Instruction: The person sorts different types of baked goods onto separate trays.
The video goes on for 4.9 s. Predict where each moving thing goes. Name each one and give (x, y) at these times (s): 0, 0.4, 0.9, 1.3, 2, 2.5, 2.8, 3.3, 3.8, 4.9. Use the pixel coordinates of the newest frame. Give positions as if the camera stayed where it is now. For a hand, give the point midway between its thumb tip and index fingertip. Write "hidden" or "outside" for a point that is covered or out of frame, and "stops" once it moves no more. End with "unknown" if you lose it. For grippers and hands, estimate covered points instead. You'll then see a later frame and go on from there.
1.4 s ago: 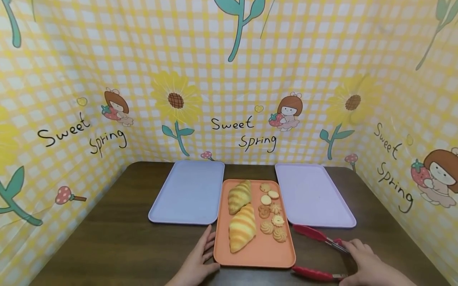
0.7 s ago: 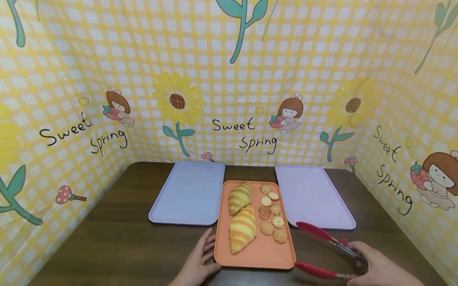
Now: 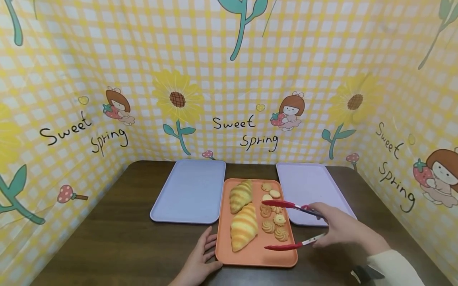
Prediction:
red-tipped metal tongs: (301, 225) (280, 217) (273, 217) (272, 218) (270, 221) (270, 220) (269, 211) (253, 195) (237, 179) (216, 180)
bright orange-striped croissant: (244, 227) (244, 227) (244, 227) (244, 228) (240, 222) (239, 217) (236, 207) (224, 189) (213, 169) (200, 170)
right hand: (299, 225) (281, 215) (272, 213) (273, 215) (275, 223) (274, 223) (273, 215) (258, 200) (239, 185) (214, 185)

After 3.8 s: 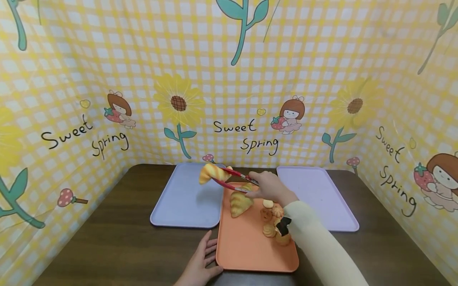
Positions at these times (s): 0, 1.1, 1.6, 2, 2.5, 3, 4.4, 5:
red-tipped metal tongs: (238, 182) (216, 184) (214, 187) (215, 186) (214, 185) (219, 182) (254, 197) (267, 201)
bright orange-striped croissant: (214, 172) (201, 173) (202, 179) stops
right hand: (240, 189) (214, 188) (213, 189) (215, 189) (214, 190) (219, 186) (255, 198) (269, 202)

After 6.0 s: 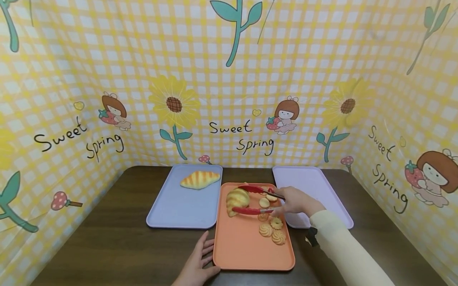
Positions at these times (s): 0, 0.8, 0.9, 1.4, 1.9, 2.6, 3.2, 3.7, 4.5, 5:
red-tipped metal tongs: (263, 203) (262, 206) (262, 205) (262, 205) (262, 200) (242, 199) (219, 205) (216, 206) (216, 201) (223, 197)
darker golden croissant: (238, 199) (239, 200) (239, 200) (240, 198) (240, 189) (219, 191) (196, 199) (194, 202) stops
right hand: (263, 201) (263, 209) (263, 209) (263, 207) (263, 203) (246, 207) (224, 212) (219, 213) (217, 203) (223, 201)

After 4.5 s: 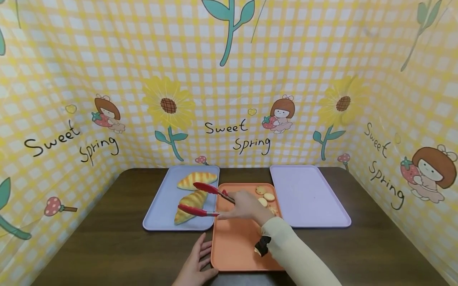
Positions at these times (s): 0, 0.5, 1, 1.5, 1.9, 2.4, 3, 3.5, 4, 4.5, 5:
red-tipped metal tongs: (213, 203) (220, 198) (240, 195) (264, 207) (280, 219) (302, 235) (306, 240) (304, 240) (304, 234) (303, 222) (308, 206)
swirl butter cookie: (276, 236) (276, 236) (276, 236) (276, 236) (276, 236) (276, 236) (276, 236) (277, 235) (275, 227) (274, 213) (282, 192)
right hand: (214, 205) (219, 202) (239, 203) (265, 213) (281, 224) (306, 239) (309, 248) (310, 250) (308, 245) (304, 228) (309, 213)

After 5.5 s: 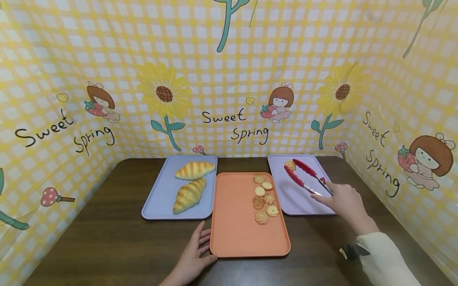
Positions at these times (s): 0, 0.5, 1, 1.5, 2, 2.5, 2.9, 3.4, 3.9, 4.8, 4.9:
red-tipped metal tongs: (311, 180) (317, 173) (320, 171) (317, 175) (317, 175) (315, 176) (304, 186) (291, 208) (288, 224) (286, 229) (286, 228)
swirl butter cookie: (290, 165) (301, 158) (307, 158) (306, 165) stops
right hand: (310, 191) (315, 182) (313, 183) (311, 186) (311, 186) (310, 184) (303, 194) (292, 214) (288, 229) (286, 233) (286, 233)

